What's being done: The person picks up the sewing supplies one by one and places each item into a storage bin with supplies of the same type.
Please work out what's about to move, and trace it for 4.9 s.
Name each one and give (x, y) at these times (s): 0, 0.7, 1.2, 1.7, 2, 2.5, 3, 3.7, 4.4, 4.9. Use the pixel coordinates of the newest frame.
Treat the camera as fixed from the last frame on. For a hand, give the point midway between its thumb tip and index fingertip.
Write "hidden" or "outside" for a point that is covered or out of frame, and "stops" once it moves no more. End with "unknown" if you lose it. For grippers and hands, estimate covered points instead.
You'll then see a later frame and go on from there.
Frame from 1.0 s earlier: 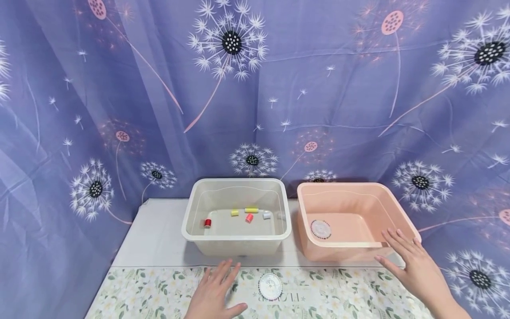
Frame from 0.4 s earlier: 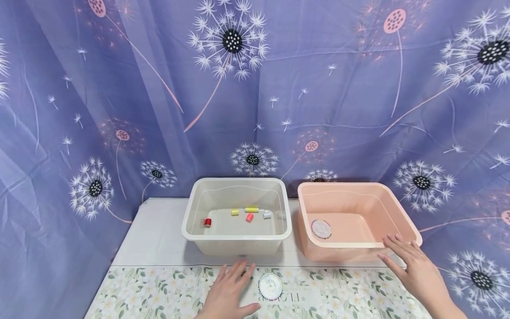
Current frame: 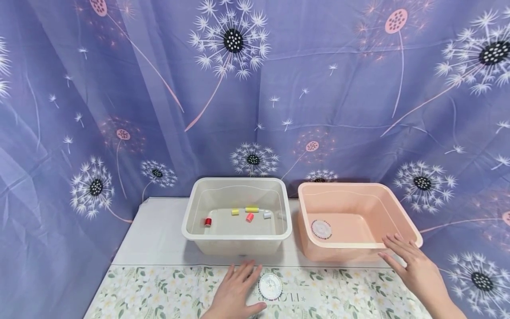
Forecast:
left hand: (267, 284) (272, 285) (274, 285) (275, 286) (276, 286) (276, 285) (277, 284) stops

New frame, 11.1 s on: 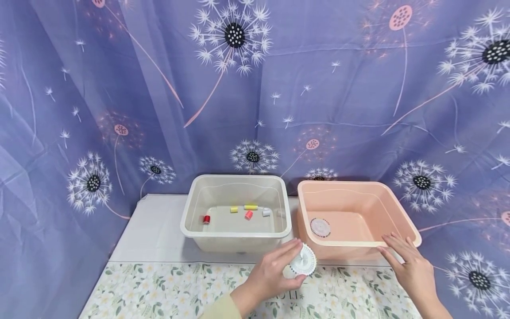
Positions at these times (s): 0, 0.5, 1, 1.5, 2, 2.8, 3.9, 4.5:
round white pin wheel: (302, 260) (310, 239) (317, 225) (327, 217) (332, 213) (335, 211) (329, 234) (329, 234)
left hand: (306, 261) (314, 239) (321, 223) (332, 214) (337, 209) (344, 209) (348, 217) (331, 210)

